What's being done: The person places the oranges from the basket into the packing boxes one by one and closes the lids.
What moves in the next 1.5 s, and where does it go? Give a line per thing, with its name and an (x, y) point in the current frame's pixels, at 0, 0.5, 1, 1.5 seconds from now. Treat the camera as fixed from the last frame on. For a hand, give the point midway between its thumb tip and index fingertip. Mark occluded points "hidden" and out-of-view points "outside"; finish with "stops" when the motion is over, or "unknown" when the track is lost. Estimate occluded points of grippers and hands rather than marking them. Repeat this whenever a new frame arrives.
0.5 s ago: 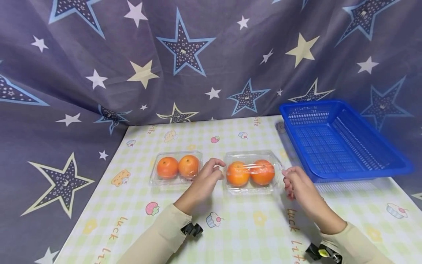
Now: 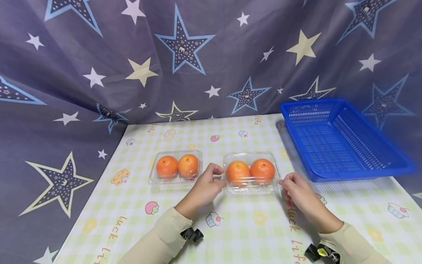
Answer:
left hand: (220, 176) (222, 186) stops
right hand: (276, 181) (271, 188) stops

